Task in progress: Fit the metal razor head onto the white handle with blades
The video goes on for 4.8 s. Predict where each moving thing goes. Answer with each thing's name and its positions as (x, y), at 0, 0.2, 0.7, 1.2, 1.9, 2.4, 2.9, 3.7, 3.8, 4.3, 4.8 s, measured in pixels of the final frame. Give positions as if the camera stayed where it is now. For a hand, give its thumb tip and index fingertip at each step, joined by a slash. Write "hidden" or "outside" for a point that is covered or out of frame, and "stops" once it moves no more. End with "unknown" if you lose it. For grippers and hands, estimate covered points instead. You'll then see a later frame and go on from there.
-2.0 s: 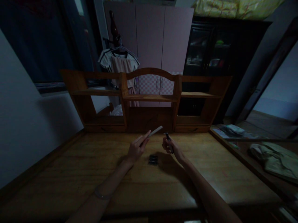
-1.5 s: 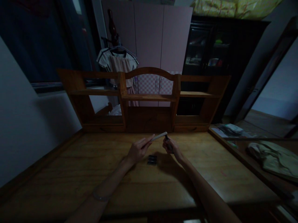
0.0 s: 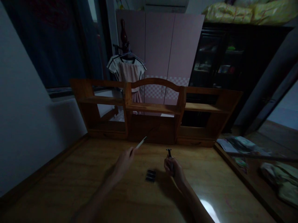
white toothbrush with dark bristles: (137, 147) (132, 168) (124, 171) stops
dark razor handle with metal neck: (171, 164) (169, 164) (170, 164) (169, 165) (170, 164) (170, 163) (167, 158) (167, 161) stops
razor blade cartridge: (150, 176) (150, 176) (150, 176) (153, 175) (153, 174) (155, 156) (155, 158) stops
left hand: (136, 151)/(137, 154) (132, 166)/(131, 168) (151, 182)/(154, 178) (152, 181)/(154, 174) (153, 177)/(152, 173) (156, 158)/(155, 160) (155, 157)/(157, 156) (155, 159)/(155, 156) (155, 159)/(155, 156) (155, 159)/(156, 155) (155, 159)/(157, 154)
right hand: (169, 159)/(170, 165) (167, 159)/(169, 166) (167, 159)/(168, 165) (167, 159)/(168, 165) (167, 159)/(169, 165) (169, 155)/(167, 163) (165, 156)/(165, 159) (164, 161)/(165, 166) stops

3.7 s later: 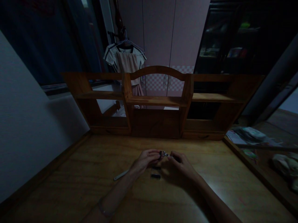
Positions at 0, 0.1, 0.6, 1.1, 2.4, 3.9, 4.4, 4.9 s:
white toothbrush with dark bristles: (125, 173) (125, 173) (125, 173) (125, 173) (125, 173) (125, 173) (132, 179) (140, 186)
dark razor handle with metal neck: (173, 158) (173, 158) (173, 158) (173, 158) (172, 160) (171, 160) (173, 158) (190, 160)
razor blade cartridge: (161, 154) (161, 154) (161, 155) (161, 155) (161, 157) (161, 157) (165, 150) (187, 143)
left hand: (160, 156)/(161, 152) (160, 156)/(161, 152) (160, 157)/(162, 152) (161, 157)/(163, 151) (161, 159)/(163, 152) (161, 157)/(162, 152) (154, 150)/(153, 148) (144, 171)/(140, 171)
right hand: (170, 158)/(172, 163) (169, 159)/(170, 164) (168, 159)/(170, 163) (170, 157)/(171, 165) (168, 158)/(173, 167) (168, 160)/(168, 165) (172, 154)/(170, 157) (190, 152)/(188, 155)

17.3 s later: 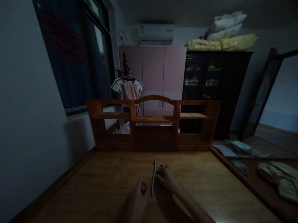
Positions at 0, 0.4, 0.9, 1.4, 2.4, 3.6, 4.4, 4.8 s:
white toothbrush with dark bristles: (154, 178) (150, 179) (147, 184) (149, 184) (148, 187) stops
dark razor handle with metal neck: (162, 176) (168, 175) hidden hidden (174, 178) (174, 178) (174, 178) (175, 181)
left hand: (149, 184)/(148, 188) (150, 188)/(150, 191) (149, 189)/(147, 195) (151, 185)/(149, 189) (144, 153)/(145, 157) (145, 153)/(146, 156) (149, 156)/(149, 159) (150, 159)/(150, 162)
right hand: (159, 176)/(158, 173) (168, 175)/(164, 171) (168, 177)/(165, 169) unknown

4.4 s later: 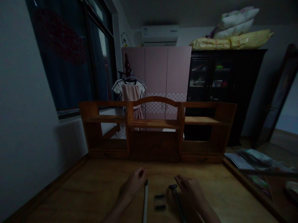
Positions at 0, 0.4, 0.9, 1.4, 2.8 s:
dark razor handle with metal neck: (178, 203) (179, 205) (177, 181) stops
razor blade cartridge: (173, 186) (172, 187) (169, 172) (163, 176) (164, 180)
left hand: (146, 170)/(146, 174) (147, 175)/(148, 179) (158, 171)/(159, 173) (161, 178)/(164, 175) (163, 184)/(165, 180)

